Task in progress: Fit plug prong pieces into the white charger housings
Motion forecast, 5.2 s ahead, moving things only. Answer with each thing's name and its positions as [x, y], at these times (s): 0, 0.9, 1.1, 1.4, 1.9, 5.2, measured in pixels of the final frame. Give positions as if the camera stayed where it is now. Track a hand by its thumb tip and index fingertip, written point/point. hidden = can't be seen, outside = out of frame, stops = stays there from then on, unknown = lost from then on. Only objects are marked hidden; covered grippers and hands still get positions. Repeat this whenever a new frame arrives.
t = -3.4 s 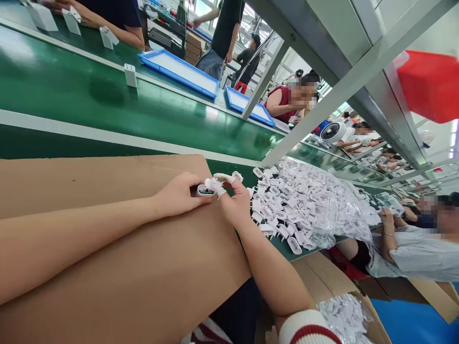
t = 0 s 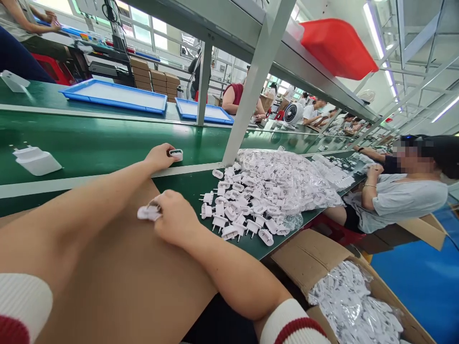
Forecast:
white charger housing: [176, 155] [139, 224] [141, 224] [145, 224] [151, 225] [7, 166]
white plug prong piece: [148, 213] [191, 201] [196, 199] [185, 206] [184, 207] outside
left hand: [181, 158]/[176, 152] [139, 235]/[144, 222] [138, 236]/[143, 225] [141, 236]/[143, 228] [139, 238]/[140, 232] unknown
right hand: [157, 215]/[150, 207] [138, 217]/[142, 205] [140, 215]/[144, 199] [142, 224]/[131, 214] [141, 225]/[126, 219] [136, 235]/[135, 221]

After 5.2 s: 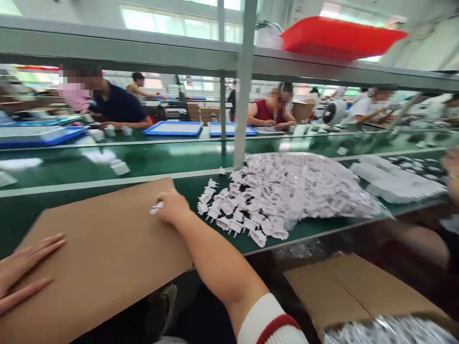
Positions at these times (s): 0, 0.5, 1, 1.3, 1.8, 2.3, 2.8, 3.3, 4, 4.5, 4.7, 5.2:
white charger housing: hidden hidden [221, 166] [221, 166] [221, 166] [221, 166] [221, 166] [221, 166] [221, 166] [182, 187] [164, 196] [176, 211]
white plug prong piece: [156, 208] [152, 214] [154, 214] [143, 215] [149, 212] [151, 208] [149, 207] [143, 209] [149, 218] [161, 191] [171, 185] [164, 207]
right hand: [152, 213]/[155, 204] [151, 216]/[151, 209] [148, 213]/[152, 209] [137, 212]/[141, 215] [149, 213]/[145, 205] [146, 208]/[153, 201] [143, 207]/[151, 201] [135, 206]/[138, 201] [153, 219]/[153, 217] [161, 193]/[162, 187] [168, 187]/[176, 178] [165, 206]/[162, 201]

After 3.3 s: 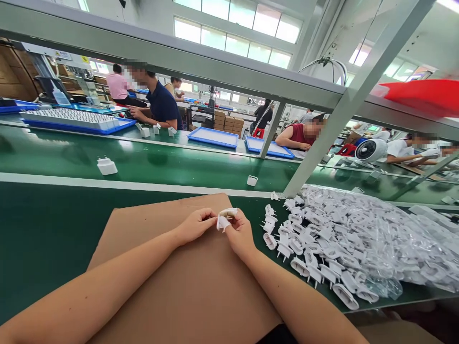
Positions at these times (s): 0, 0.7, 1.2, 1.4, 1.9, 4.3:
white charger housing: [252, 181] [252, 181] [234, 198] [226, 206] [221, 225] [220, 232]
white plug prong piece: [223, 224] [220, 232] [237, 206] [246, 201] [236, 223] [226, 227]
left hand: [220, 216]/[217, 223] [243, 207]/[238, 205] unknown
right hand: [221, 220]/[221, 215] [225, 234]/[223, 231] [237, 208]/[237, 202] [245, 204]/[249, 194] [238, 222]/[232, 215] [234, 229]/[225, 224]

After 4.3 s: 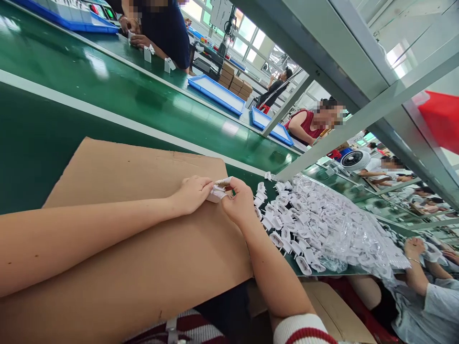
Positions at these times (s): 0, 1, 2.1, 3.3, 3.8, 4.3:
white charger housing: [214, 196] [215, 195] [219, 196] [232, 129] [224, 125] [214, 120]
white plug prong piece: [219, 192] [221, 190] [226, 191] [240, 125] [230, 119] [216, 112]
white plug prong piece: hidden hidden hidden [243, 175] [231, 180] [224, 187]
left hand: [214, 183]/[214, 192] [212, 185]/[217, 184] [209, 177]/[212, 172] [215, 132]/[206, 128] [220, 135]/[217, 121] [222, 156]/[219, 156]
right hand: [226, 196]/[218, 189] [224, 195]/[217, 187] [224, 196]/[216, 187] [245, 180]/[244, 168] [237, 186]/[231, 176] [230, 191]/[225, 184]

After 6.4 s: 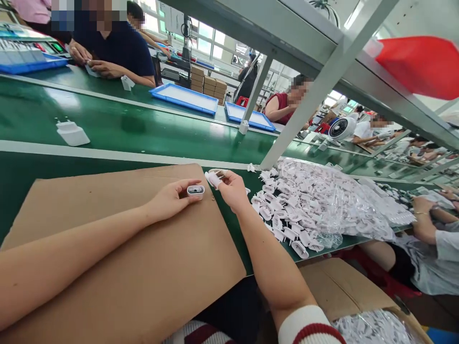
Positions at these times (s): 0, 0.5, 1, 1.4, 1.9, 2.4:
white plug prong piece: [214, 179] [203, 187] [203, 187] [199, 189] stops
left hand: [202, 197]/[201, 180] [201, 200]/[201, 192] [201, 200]/[200, 192] [200, 199]/[195, 198] [199, 201]/[194, 200] [199, 199]/[196, 196]
right hand: [210, 178]/[208, 173] [196, 187]/[197, 183] [200, 186]/[197, 182] [205, 193]/[195, 193] [206, 194]/[199, 197] [205, 196]/[197, 194]

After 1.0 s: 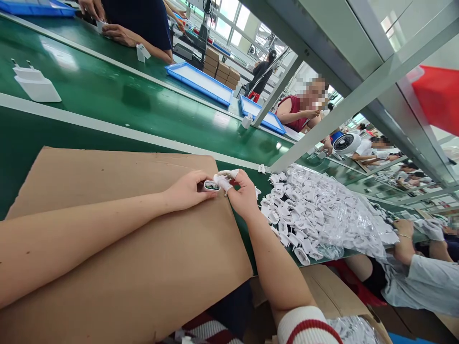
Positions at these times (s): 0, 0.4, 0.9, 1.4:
white plug prong piece: [223, 182] [216, 183] stops
left hand: [218, 194]/[215, 186] [216, 193]/[210, 190] [215, 195]/[209, 193] [215, 193]/[211, 189]
right hand: [220, 181]/[217, 176] [222, 188]/[212, 186] [223, 189]/[216, 191] [221, 190]/[214, 188]

